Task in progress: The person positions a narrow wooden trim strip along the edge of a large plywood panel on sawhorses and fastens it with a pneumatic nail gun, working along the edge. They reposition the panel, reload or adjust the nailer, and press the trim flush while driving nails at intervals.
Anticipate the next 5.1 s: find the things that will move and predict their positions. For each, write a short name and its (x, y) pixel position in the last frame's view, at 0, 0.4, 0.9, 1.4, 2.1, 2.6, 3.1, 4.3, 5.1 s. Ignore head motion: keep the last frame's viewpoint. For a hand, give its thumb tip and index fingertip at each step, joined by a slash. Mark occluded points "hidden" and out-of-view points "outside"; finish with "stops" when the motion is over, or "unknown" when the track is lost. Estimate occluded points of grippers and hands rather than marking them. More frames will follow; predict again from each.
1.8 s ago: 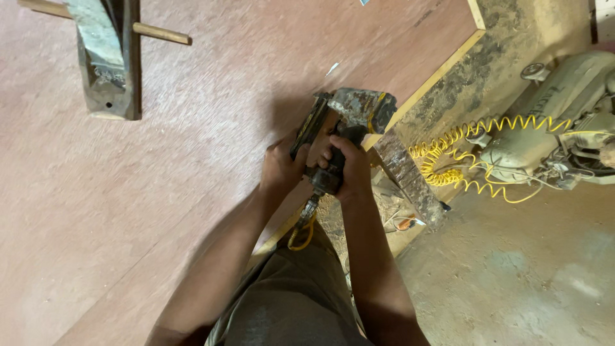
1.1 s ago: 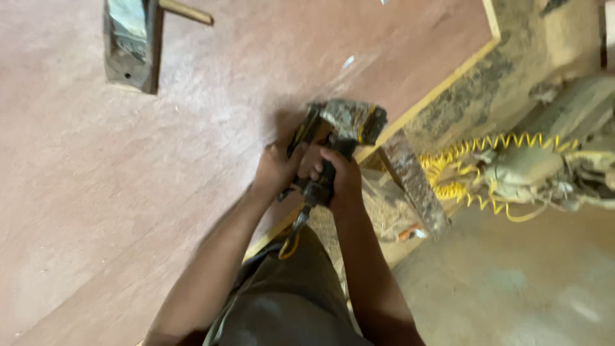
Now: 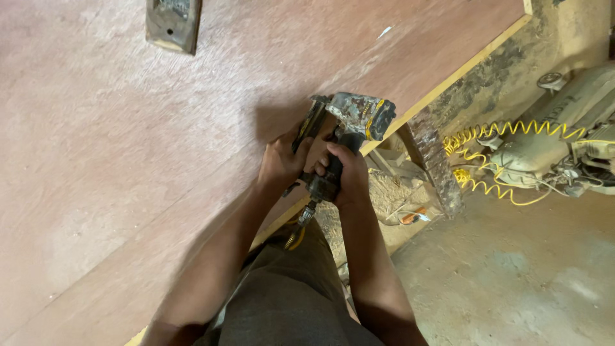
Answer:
paint-spattered pneumatic nail gun: (342, 132) (326, 143) (304, 162) (288, 177) (305, 200) (326, 177) (286, 175) (276, 134) (327, 207)
left hand: (308, 138)/(303, 119) (291, 152)/(288, 132) (270, 171)/(266, 150) (254, 186)/(248, 165) (273, 169)/(251, 130) (275, 163)/(246, 132) (259, 186)/(252, 179) (278, 163)/(270, 149) (228, 173)/(213, 151)
right hand: (332, 145)/(329, 144) (316, 157)/(312, 153) (291, 176)/(291, 175) (277, 192)/(276, 190) (298, 217)/(299, 214) (318, 194)/(323, 187) (280, 196)/(281, 197) (261, 137)/(268, 158) (330, 225)/(331, 219)

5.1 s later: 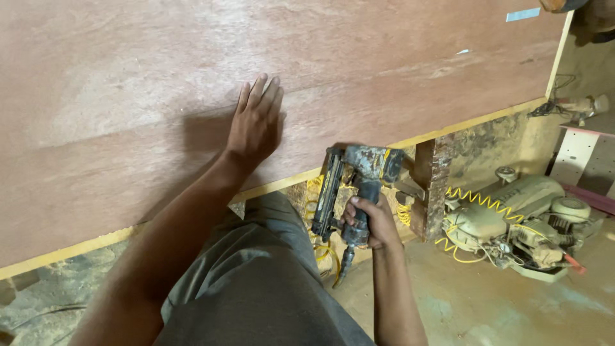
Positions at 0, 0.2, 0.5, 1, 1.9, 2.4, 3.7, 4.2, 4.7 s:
paint-spattered pneumatic nail gun: (357, 183) (357, 181) (352, 168) (334, 88) (304, 90) (305, 110) (316, 149) (292, 158) (265, 164)
left hand: (285, 111)/(281, 83) (289, 116)/(285, 84) (249, 113)/(239, 89) (328, 135)/(324, 132) (305, 143)/(305, 141) (295, 150)/(291, 147) (278, 146)/(270, 144) (253, 157)/(247, 149) (227, 165)/(222, 154)
right hand: (354, 200)/(355, 195) (352, 198)/(355, 193) (346, 182)/(347, 179) (345, 72)/(327, 100) (302, 81)/(297, 113) (305, 110)/(306, 132) (300, 159)/(296, 144) (274, 171)/(271, 154) (246, 181)/(243, 162)

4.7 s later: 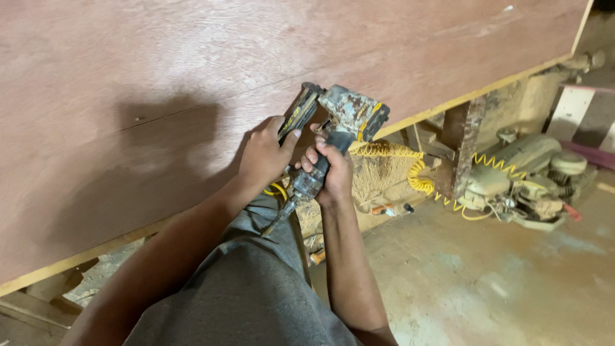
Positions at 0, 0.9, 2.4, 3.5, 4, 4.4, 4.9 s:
paint-spattered pneumatic nail gun: (334, 129) (344, 123) (265, 152) (260, 148) (246, 154) (236, 155) (201, 165)
left hand: (297, 132)/(286, 122) (308, 126)/(297, 117) (221, 156)/(214, 141) (217, 152)/(210, 138) (204, 160)/(195, 144) (193, 163)/(183, 145) (156, 174)/(152, 161)
right hand: (321, 145)/(313, 128) (330, 140)/(321, 122) (244, 174)/(240, 152) (240, 168)/(236, 151) (222, 178)/(219, 155) (211, 178)/(208, 159) (175, 188)/(174, 171)

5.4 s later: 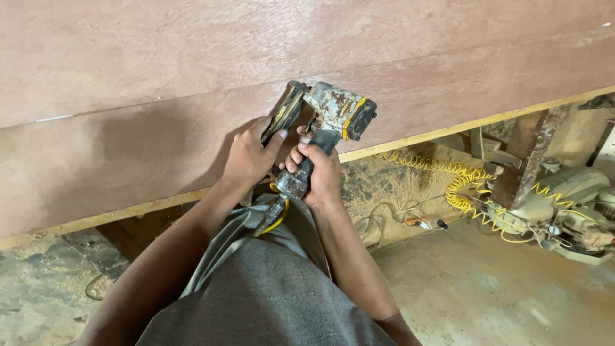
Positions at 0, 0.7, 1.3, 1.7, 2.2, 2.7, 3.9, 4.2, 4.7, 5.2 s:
paint-spattered pneumatic nail gun: (322, 127) (292, 138) (352, 80) (353, 69) (301, 75) (303, 99) (259, 149) (240, 152) (213, 156) (177, 159)
left hand: (283, 132)/(275, 119) (254, 150)/(244, 137) (331, 123)/(321, 120) (338, 116)/(327, 115) (295, 123)/(287, 120) (281, 134)/(269, 124) (219, 151)/(208, 125) (200, 157)/(189, 128) (172, 162)/(160, 133) (138, 169)/(125, 139)
right hand: (303, 144)/(299, 130) (274, 163)/(268, 146) (376, 68)/(347, 97) (373, 50)/(350, 89) (314, 59)/(306, 99) (316, 99)/(290, 116) (246, 160)/(236, 148) (225, 165)/(217, 152) (194, 172)/(188, 160) (154, 178)/(151, 166)

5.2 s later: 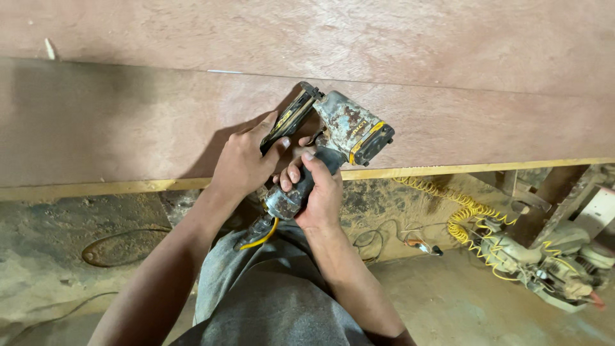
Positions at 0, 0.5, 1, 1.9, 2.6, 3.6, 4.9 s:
paint-spattered pneumatic nail gun: (329, 141) (292, 139) (386, 97) (268, 144) outside outside (5, 119)
left hand: (283, 142)/(274, 110) (244, 148)/(234, 116) (351, 147)/(333, 113) (251, 155)/(251, 138) outside outside (42, 149)/(65, 121)
right hand: (309, 155)/(302, 143) (269, 160)/(266, 153) (423, 90)/(375, 111) (267, 185)/(271, 169) outside outside (29, 148)/(58, 130)

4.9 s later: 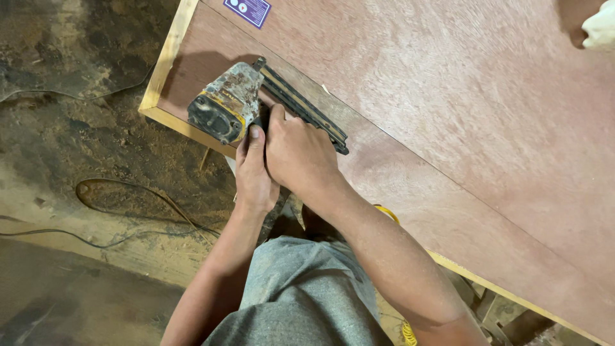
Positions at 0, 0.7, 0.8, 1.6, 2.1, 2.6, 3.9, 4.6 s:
paint-spattered pneumatic nail gun: (252, 103) (286, 127) (290, 129) (321, 154) (329, 159) (310, 139) (349, 172) (366, 181)
left hand: (253, 130)/(269, 117) (284, 153)/(297, 141) (287, 156)/(299, 144) (318, 177)/(326, 167) (325, 180)/(335, 170) (303, 162)/(315, 150) (342, 192)/(350, 187) (358, 197)/(364, 196)
right hand: (264, 131)/(282, 128) (298, 157)/(311, 152) (299, 158)/(315, 152) (334, 182)/(346, 169) (342, 188)/(350, 175) (320, 168)/(333, 158) (362, 199)/(370, 187) (376, 206)/(385, 196)

